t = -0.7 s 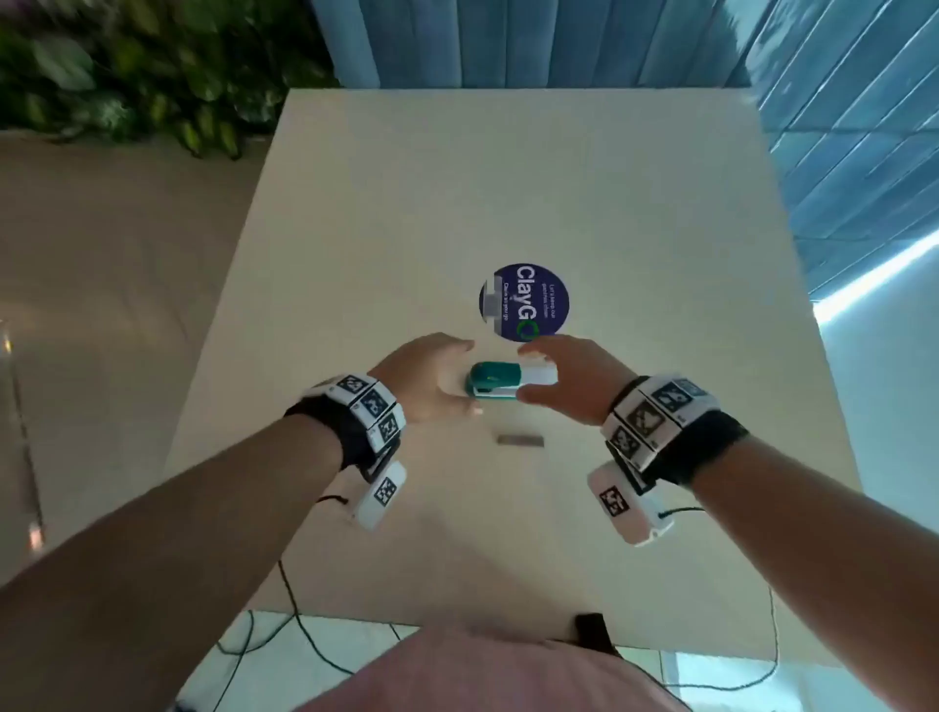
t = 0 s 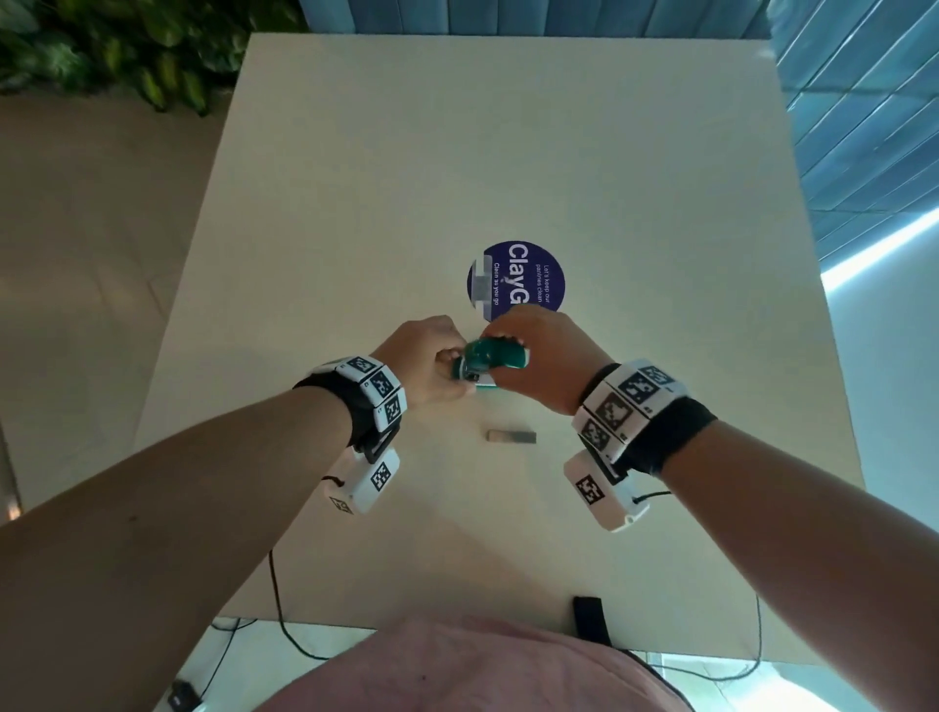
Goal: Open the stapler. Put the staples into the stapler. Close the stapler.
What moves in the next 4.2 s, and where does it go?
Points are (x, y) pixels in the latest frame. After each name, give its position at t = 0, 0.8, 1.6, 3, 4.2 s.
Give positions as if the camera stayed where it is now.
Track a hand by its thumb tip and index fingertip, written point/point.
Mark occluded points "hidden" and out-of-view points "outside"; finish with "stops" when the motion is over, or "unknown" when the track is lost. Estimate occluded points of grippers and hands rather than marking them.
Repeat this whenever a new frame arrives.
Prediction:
teal and white stapler: (490, 363) (546, 372) (550, 372) (560, 373) (486, 366)
left hand: (472, 388)/(460, 371) (469, 389)/(470, 363) (527, 444)/(529, 434) (511, 378)/(508, 369) (463, 387)/(470, 360)
right hand: (492, 369)/(485, 345) (622, 388)/(613, 366) (624, 384)/(612, 363) (623, 384)/(613, 364) (503, 370)/(492, 345)

